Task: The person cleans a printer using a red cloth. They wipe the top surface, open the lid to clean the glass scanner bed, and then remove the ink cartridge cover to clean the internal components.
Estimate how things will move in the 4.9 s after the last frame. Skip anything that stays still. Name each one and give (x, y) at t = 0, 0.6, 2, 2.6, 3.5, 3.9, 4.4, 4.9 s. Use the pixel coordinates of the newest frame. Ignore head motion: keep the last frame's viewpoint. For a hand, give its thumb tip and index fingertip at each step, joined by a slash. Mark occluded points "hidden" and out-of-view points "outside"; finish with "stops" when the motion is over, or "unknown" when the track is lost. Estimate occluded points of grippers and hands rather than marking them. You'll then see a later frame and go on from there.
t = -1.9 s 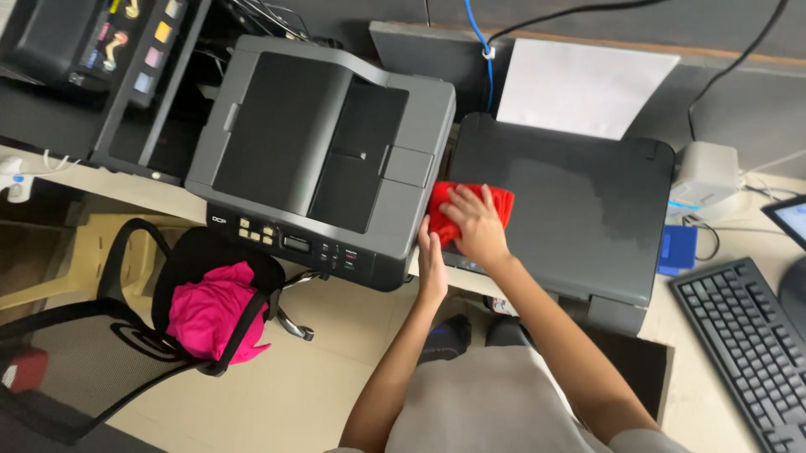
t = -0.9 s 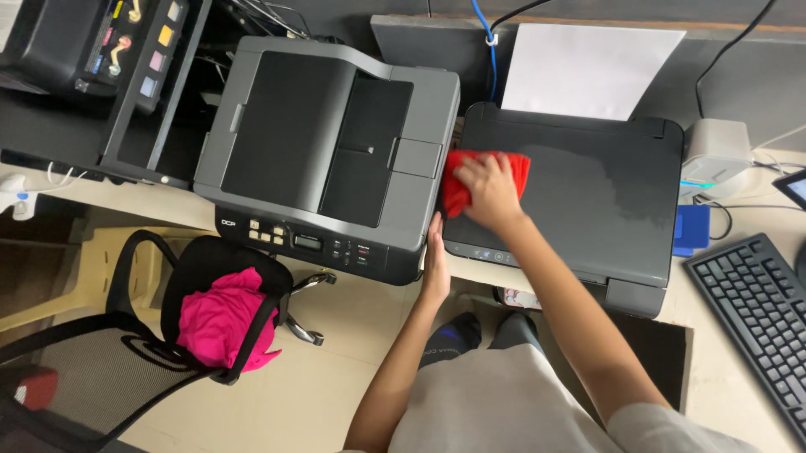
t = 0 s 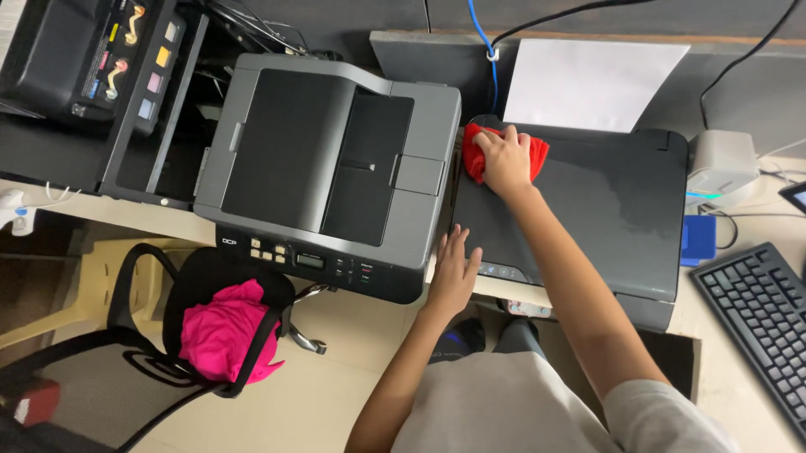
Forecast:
red cloth: (504, 154) (493, 190) (488, 175) (494, 260) (529, 276) (632, 272) (528, 248) (611, 221)
left hand: (480, 253)/(465, 230) (491, 275)/(470, 242) (475, 256)/(446, 226) (443, 267)/(433, 242) (491, 272)/(488, 249) (505, 251)/(495, 227) (498, 243)/(486, 218) (520, 250)/(499, 212)
right hand: (487, 165)/(477, 141) (485, 199)/(472, 178) (484, 186)/(467, 162) (491, 285)/(471, 270) (519, 295)/(504, 277) (615, 287)/(616, 252) (511, 251)/(509, 227) (597, 221)/(607, 193)

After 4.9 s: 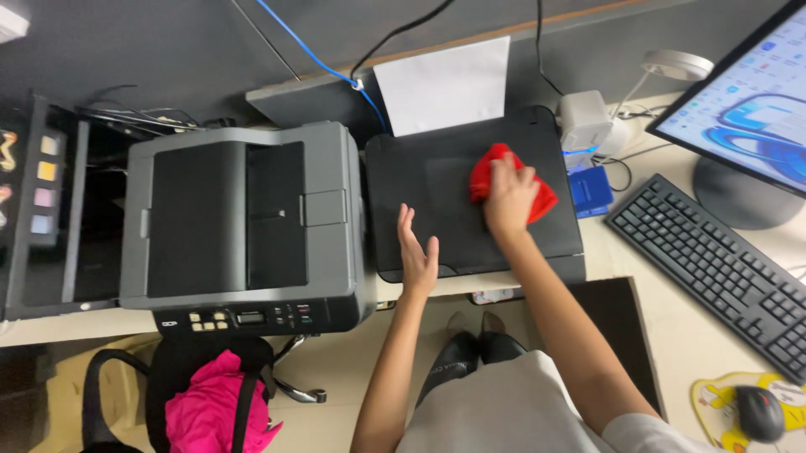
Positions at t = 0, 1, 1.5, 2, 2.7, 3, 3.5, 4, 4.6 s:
red cloth: (510, 184) (429, 184) (474, 157) (415, 174) (541, 158) (550, 198) (517, 262) (551, 220) (466, 258)
left hand: (435, 236)/(409, 208) (440, 235)/(409, 211) (440, 234)/(415, 207) (442, 236)/(418, 208) (495, 249)/(482, 219) (493, 250)/(482, 220) (478, 232)/(474, 214) (454, 247)/(453, 225) (435, 254)/(429, 233)
right hand: (500, 187)/(497, 161) (420, 198)/(405, 177) (463, 170)/(450, 144) (409, 183)/(390, 165) (531, 152)/(539, 134) (539, 197)/(545, 171) (499, 267)/(499, 242) (542, 223)/(535, 198) (452, 263)/(441, 244)

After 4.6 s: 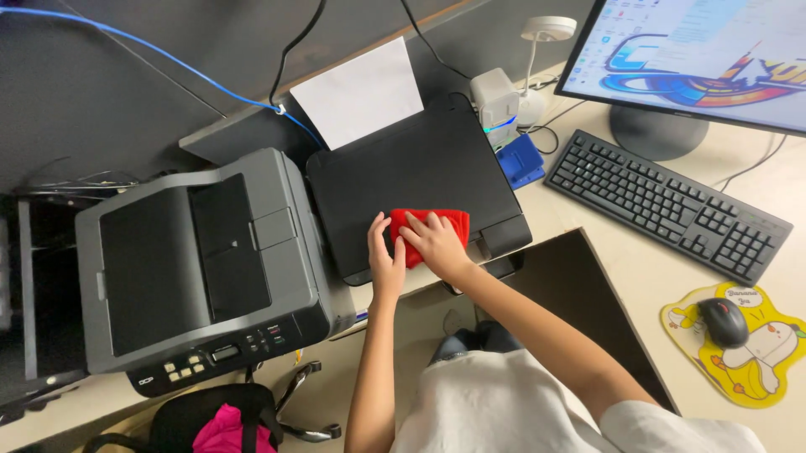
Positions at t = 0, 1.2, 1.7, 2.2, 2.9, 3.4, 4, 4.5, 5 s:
red cloth: (429, 235) (453, 233) (530, 211) (517, 197) (487, 134) (420, 47) (470, 69) (463, 30) (473, 110)
black scanner lid with white underside: (411, 187) (411, 187) (411, 187) (414, 153) (381, 86) (376, 83) (374, 74) (373, 76) (378, 80)
left hand: (398, 238)/(388, 220) (410, 242)/(401, 226) (455, 238)/(452, 222) (429, 177)/(433, 172) (387, 67)/(384, 25) (382, 59)/(379, 15) (405, 65)/(385, 11) (418, 61)/(402, 9) (402, 104)/(379, 63)
right hand: (418, 244)/(403, 228) (446, 244)/(431, 228) (538, 230)/(536, 194) (508, 208)/(524, 178) (490, 149)/(494, 111) (432, 79)/(424, 14) (476, 90)/(477, 40) (468, 59)/outside (470, 105)/(470, 83)

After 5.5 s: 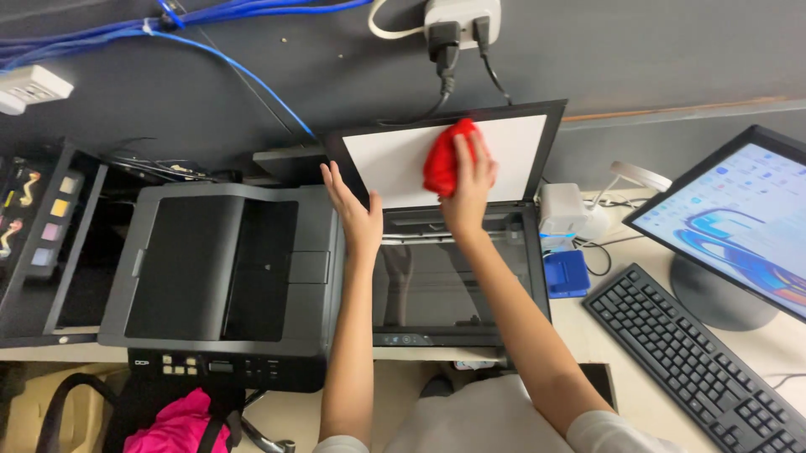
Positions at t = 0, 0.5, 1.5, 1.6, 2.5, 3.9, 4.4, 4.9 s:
red cloth: (451, 157) (461, 154) (386, 208) (383, 184) (457, 167) (447, 193) stops
black scanner lid with white underside: (443, 160) (452, 162) (463, 161) (462, 162) (456, 161) stops
left hand: (374, 191)/(330, 162) (333, 179)/(331, 161) (327, 181)/(345, 169) (329, 182)/(346, 168) (343, 182)/(341, 169) (358, 182)/(339, 171) stops
right hand: (448, 180)/(460, 136) (450, 178)/(470, 132) (379, 221)/(355, 204) (377, 199)/(349, 179) (447, 181)/(429, 153) (444, 214)/(428, 172) (450, 212)/(425, 180) (443, 211)/(428, 167)

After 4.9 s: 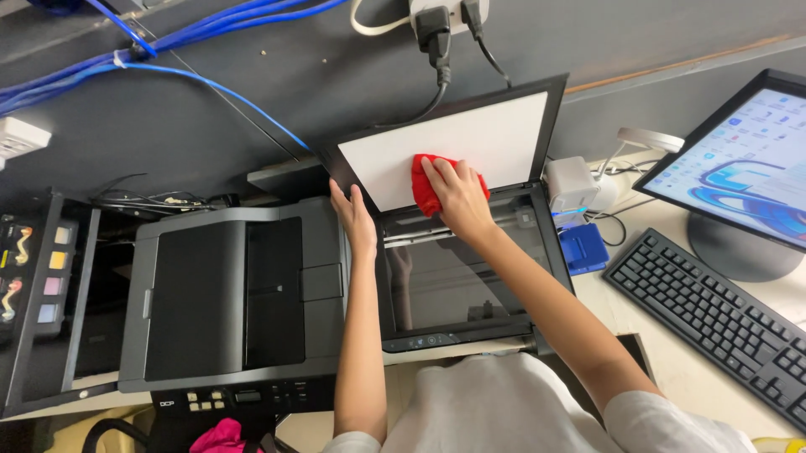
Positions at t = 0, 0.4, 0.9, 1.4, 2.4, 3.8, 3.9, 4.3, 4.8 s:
red cloth: (446, 184) (446, 186) (447, 187) (461, 189) (517, 197) (524, 217) (527, 230) (523, 229) (512, 210)
left hand: (353, 186)/(331, 179) (351, 188)/(331, 179) (351, 189)/(330, 181) (369, 189)/(331, 181) (412, 204)/(376, 186) (453, 250)/(447, 228) (456, 251)/(452, 229) (468, 255)/(466, 234) (481, 261)/(479, 241)
right hand: (445, 205)/(424, 161) (442, 197)/(424, 161) (444, 202)/(427, 160) (455, 205)/(435, 166) (510, 204)/(489, 181) (521, 211)/(528, 189) (525, 222)/(532, 202) (523, 219)/(530, 199) (515, 199)/(521, 182)

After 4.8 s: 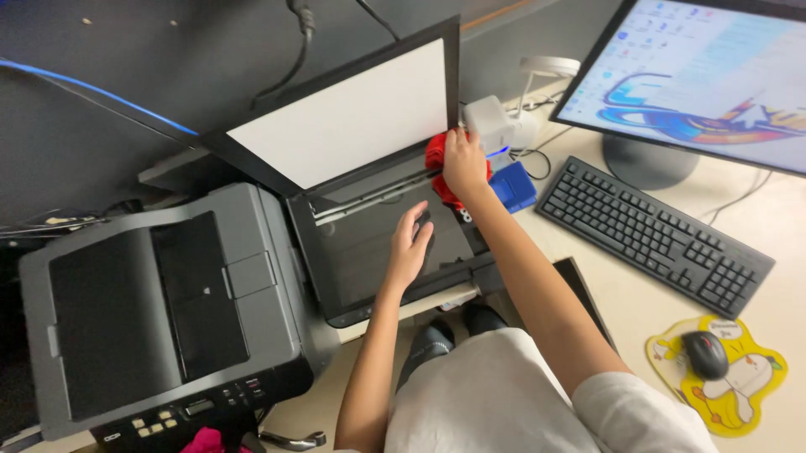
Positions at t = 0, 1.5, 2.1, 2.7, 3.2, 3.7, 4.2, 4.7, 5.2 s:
red cloth: (453, 165) (457, 169) (456, 165) (461, 167) (491, 223) (498, 262) (447, 243) (387, 248) (455, 165)
left hand: (430, 224)/(425, 203) (452, 212)/(448, 194) (453, 203)/(447, 187) (452, 204)/(447, 187) (455, 214)/(456, 204) (434, 239)/(436, 228) (372, 255)/(369, 242) (358, 241)/(349, 227) (356, 237)/(338, 222)
right hand: (454, 153)/(456, 134) (452, 162)/(451, 144) (453, 158)/(454, 141) (458, 156)/(460, 146) (490, 218)/(483, 190) (494, 278)/(481, 240) (445, 237)/(426, 220) (362, 262)/(347, 243) (449, 165)/(445, 137)

